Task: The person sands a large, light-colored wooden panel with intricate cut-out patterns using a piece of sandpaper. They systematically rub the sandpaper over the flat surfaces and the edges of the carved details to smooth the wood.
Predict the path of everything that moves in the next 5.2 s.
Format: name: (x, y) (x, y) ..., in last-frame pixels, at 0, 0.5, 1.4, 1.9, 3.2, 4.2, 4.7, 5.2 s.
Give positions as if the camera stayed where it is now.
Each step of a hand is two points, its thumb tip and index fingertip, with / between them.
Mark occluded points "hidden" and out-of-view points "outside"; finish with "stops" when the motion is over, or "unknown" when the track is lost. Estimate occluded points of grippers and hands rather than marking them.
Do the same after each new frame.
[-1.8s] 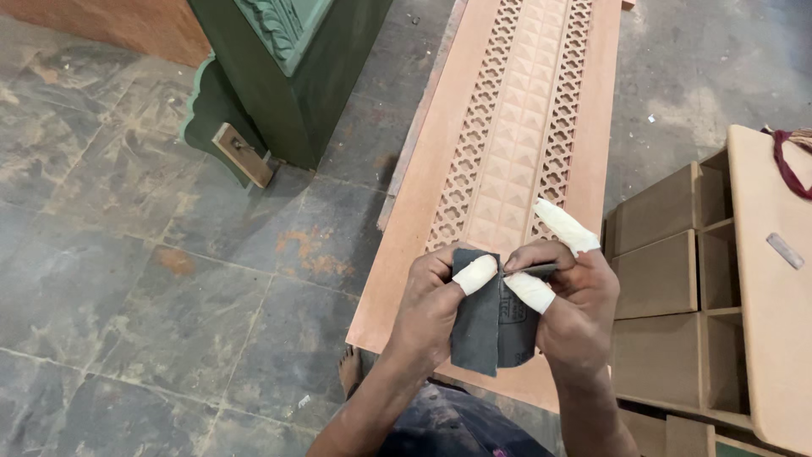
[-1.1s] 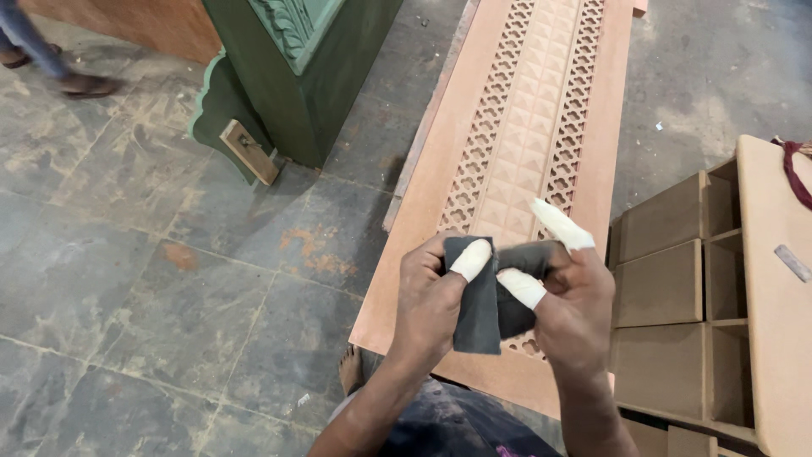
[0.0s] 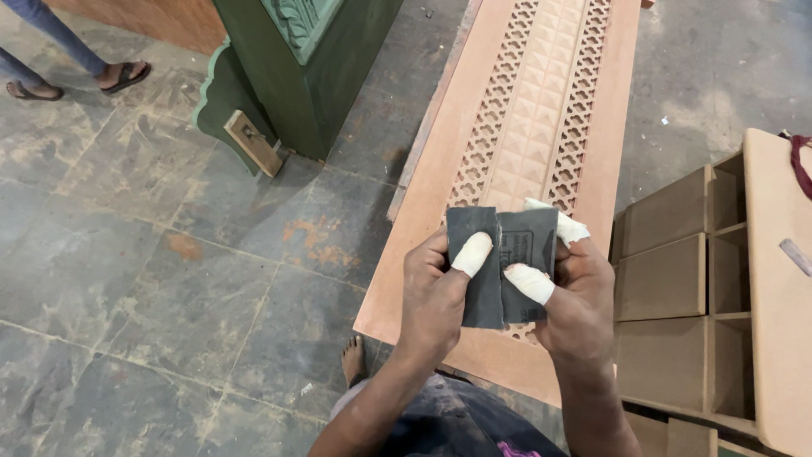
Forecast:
dark gray sandpaper piece: (527, 259) (523, 257) (514, 253) (518, 280) (520, 249) (629, 334) outside (580, 391)
dark gray sandpaper strip: (475, 267) (474, 267) (469, 259) (466, 239) (457, 238) (558, 246) (786, 339) outside
left hand: (482, 246)/(493, 239) (478, 241)/(489, 235) (469, 238)/(484, 243) (472, 243)/(486, 257) (467, 246)/(479, 255) (515, 254)/(521, 267) (728, 329)/(725, 326) (551, 336)/(555, 346)
right hand: (515, 273)/(532, 214) (515, 277)/(530, 217) (505, 289)/(524, 223) (507, 274)/(528, 222) (489, 299)/(499, 256) (595, 354)/(636, 311) outside (562, 408)/(576, 394)

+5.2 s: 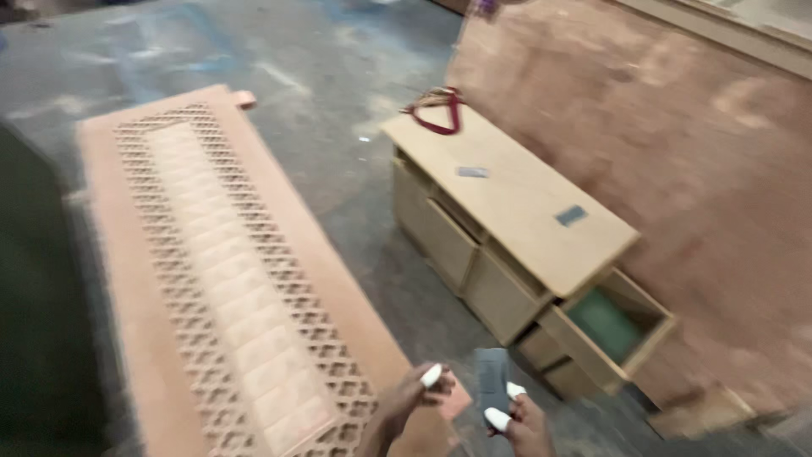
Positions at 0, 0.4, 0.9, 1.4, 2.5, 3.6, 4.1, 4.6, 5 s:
dark gray sandpaper piece: (492, 385) (336, 402) (268, 446) (265, 447) (272, 452) (247, 456) outside outside outside
left hand: (434, 371)/(445, 373) (323, 406)/(331, 397) (241, 439)/(259, 421) (246, 448)/(257, 437) outside/(260, 439) outside/(221, 454) outside outside outside
right hand: (492, 413)/(493, 388) (349, 428)/(341, 421) (283, 411)/(254, 418) (283, 429)/(262, 402) (286, 433)/(262, 404) (273, 456)/(255, 422) outside/(241, 439) outside/(222, 447) outside

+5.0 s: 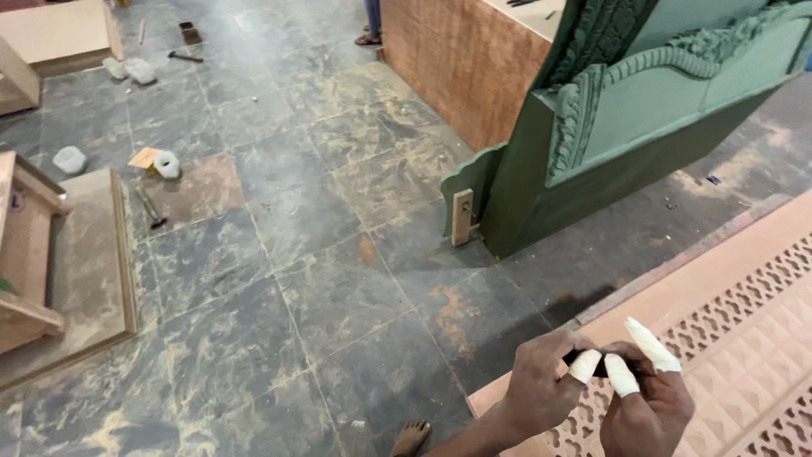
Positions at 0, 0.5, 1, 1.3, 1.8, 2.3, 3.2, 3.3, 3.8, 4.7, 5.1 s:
dark gray sandpaper piece: (600, 362) (585, 342) (603, 345) (594, 348) (580, 341) (572, 342) (582, 354) (577, 349) (594, 338) (571, 312) (573, 318)
left hand: (594, 357)/(590, 350) (568, 334)/(568, 328) (578, 344)/(583, 329) (591, 368)/(591, 326) (579, 356)/(576, 341) (570, 358)/(569, 343) (577, 362)/(585, 349) (575, 359)/(582, 350) (588, 366)/(584, 319) (569, 336)/(554, 290) (572, 335)/(564, 295)
right hand: (618, 360)/(636, 327) (600, 345)/(619, 319) (624, 359)/(646, 340) (619, 360)/(639, 337) (655, 371)/(677, 357) (656, 386)/(669, 358) (642, 392)/(637, 342) (613, 379)/(625, 342) (604, 355)/(638, 334) (593, 333)/(622, 298) (597, 338)/(619, 308)

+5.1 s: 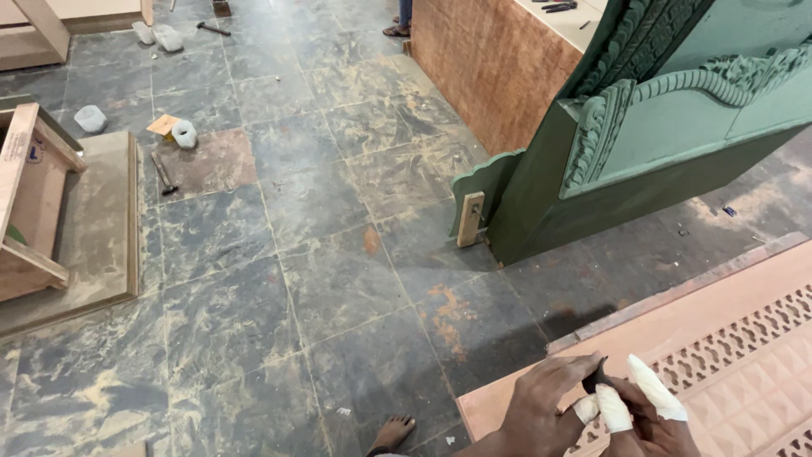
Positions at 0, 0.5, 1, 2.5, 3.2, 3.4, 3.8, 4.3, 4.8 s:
dark gray sandpaper piece: (595, 377) (600, 389) (602, 383) (608, 405) (604, 409) (602, 432) (592, 430) (591, 440) (596, 456)
left hand: (600, 401)/(594, 355) (600, 410)/(588, 351) (598, 403)/(582, 345) (602, 429)/(613, 401) (597, 420)/(605, 405) (597, 424)/(608, 408) (590, 430)/(601, 411) (586, 446)/(594, 432) outside/(605, 451)
right hand: (614, 399)/(641, 371) (611, 403)/(632, 370) (605, 402)/(621, 378) (628, 426)/(617, 403) (612, 447)/(612, 413) (602, 450)/(600, 415) (623, 453)/(606, 429) outside/(595, 451) outside

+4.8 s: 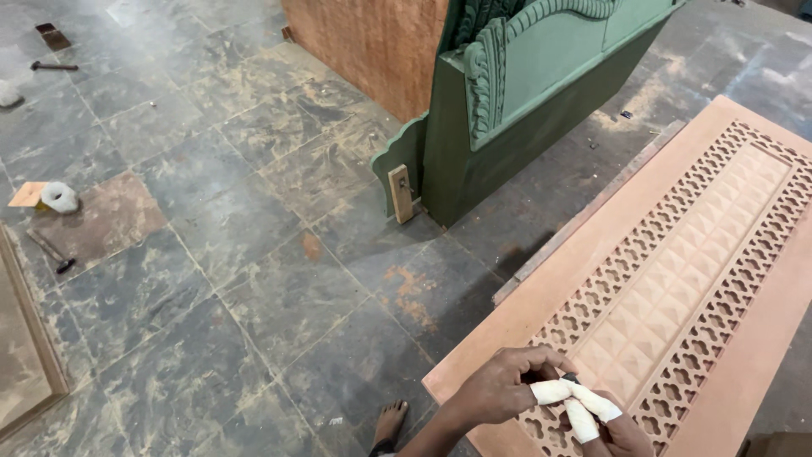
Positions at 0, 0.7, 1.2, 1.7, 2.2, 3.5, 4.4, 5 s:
dark gray sandpaper piece: (570, 380) (594, 398) outside (545, 431) (560, 433) (545, 438) (570, 443) (590, 455)
left hand: (563, 390)/(574, 375) (568, 393)/(581, 373) (515, 428)/(522, 399) (521, 428)/(528, 396) (524, 411)/(536, 384) (542, 408)/(534, 388) (542, 404)/(542, 383) (543, 401)/(541, 378)
right hand: (573, 411)/(573, 389) (608, 420)/(603, 403) outside (550, 451)/(544, 438) (566, 444)/(567, 426) (547, 434)/(546, 435) (569, 451)/(568, 429) outside/(581, 450)

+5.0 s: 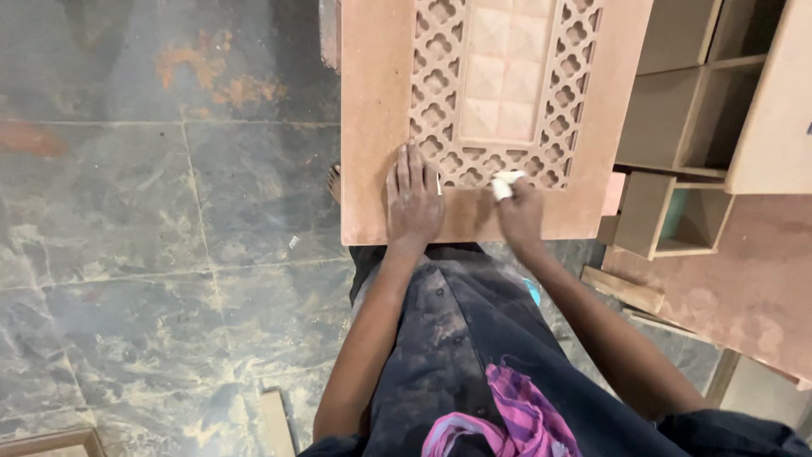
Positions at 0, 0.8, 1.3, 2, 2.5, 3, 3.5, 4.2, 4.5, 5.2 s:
dark gray sandpaper piece: (500, 179) (506, 166) (503, 168) (506, 164) (505, 173) (510, 168) (520, 169) (513, 166) (518, 169) (499, 159)
left hand: (439, 182)/(426, 158) (437, 179)/(423, 154) (435, 178)/(423, 153) (438, 183)/(432, 159) (444, 183)/(435, 160) (443, 181)/(433, 156) (445, 175)/(438, 159) (452, 170)/(438, 154) (456, 171)/(445, 155) (455, 169)/(446, 152)
right hand: (497, 188)/(490, 180) (519, 188)/(506, 175) (506, 184)/(502, 169) (525, 183)/(509, 168) (518, 184)/(505, 173) (527, 188)/(522, 174) (541, 192)/(528, 181) (518, 171)/(515, 162) (521, 180)/(513, 166) (508, 153)/(499, 154)

